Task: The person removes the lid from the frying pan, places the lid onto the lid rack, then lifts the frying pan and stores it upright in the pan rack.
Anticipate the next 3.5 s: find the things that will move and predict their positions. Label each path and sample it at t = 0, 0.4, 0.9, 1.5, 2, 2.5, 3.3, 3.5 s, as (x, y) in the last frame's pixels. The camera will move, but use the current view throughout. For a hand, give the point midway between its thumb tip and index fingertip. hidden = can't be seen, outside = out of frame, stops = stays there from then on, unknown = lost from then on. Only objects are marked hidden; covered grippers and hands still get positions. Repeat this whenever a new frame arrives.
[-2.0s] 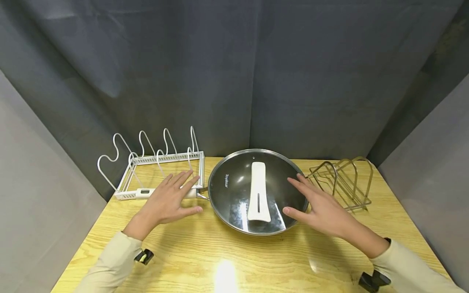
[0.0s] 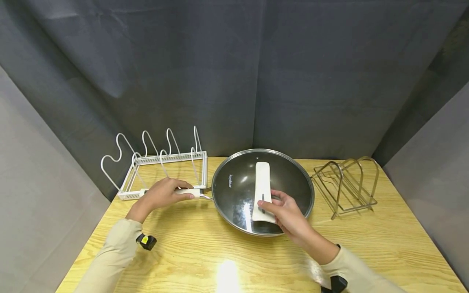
glass lid with white handle: (263, 191) (263, 191) (263, 191) (263, 191) (263, 190) (267, 185) (277, 170) (283, 167)
left hand: (202, 192) (203, 191) (202, 192) (203, 192) (202, 191) (202, 191) (206, 181) (210, 178)
right hand: (270, 195) (261, 199) (258, 198) (260, 197) (262, 197) (266, 193) (276, 186) (280, 186)

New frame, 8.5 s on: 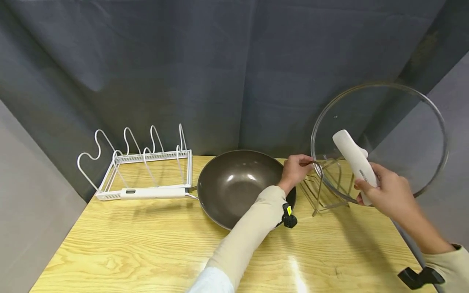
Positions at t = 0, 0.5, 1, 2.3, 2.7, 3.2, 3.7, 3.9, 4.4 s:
glass lid with white handle: (377, 144) (372, 148) (364, 151) (354, 153) (354, 153) (353, 153) (349, 154) (348, 155) (342, 156)
right hand: (360, 172) (356, 177) (349, 179) (345, 179) (345, 178) (344, 178) (344, 179) (343, 180) (339, 181)

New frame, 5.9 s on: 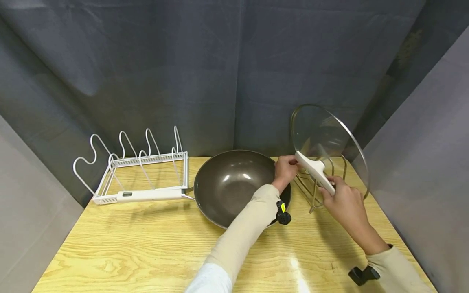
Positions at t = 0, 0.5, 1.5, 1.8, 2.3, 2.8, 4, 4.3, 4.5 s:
left hand: (305, 162) (292, 155) (258, 156) (239, 165) (207, 178) (187, 185) (178, 189) stops
right hand: (329, 182) (331, 180) (313, 180) (308, 181) (297, 185) (293, 191) stops

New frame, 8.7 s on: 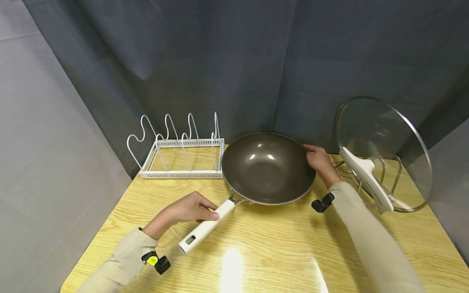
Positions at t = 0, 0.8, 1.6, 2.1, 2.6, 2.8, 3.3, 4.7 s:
left hand: (225, 212) (236, 217) (248, 226) (259, 232) (258, 234) (259, 235) (268, 253) (269, 254)
right hand: (311, 149) (307, 144) (295, 139) (296, 131) (294, 133) (295, 139) (293, 171) (266, 215)

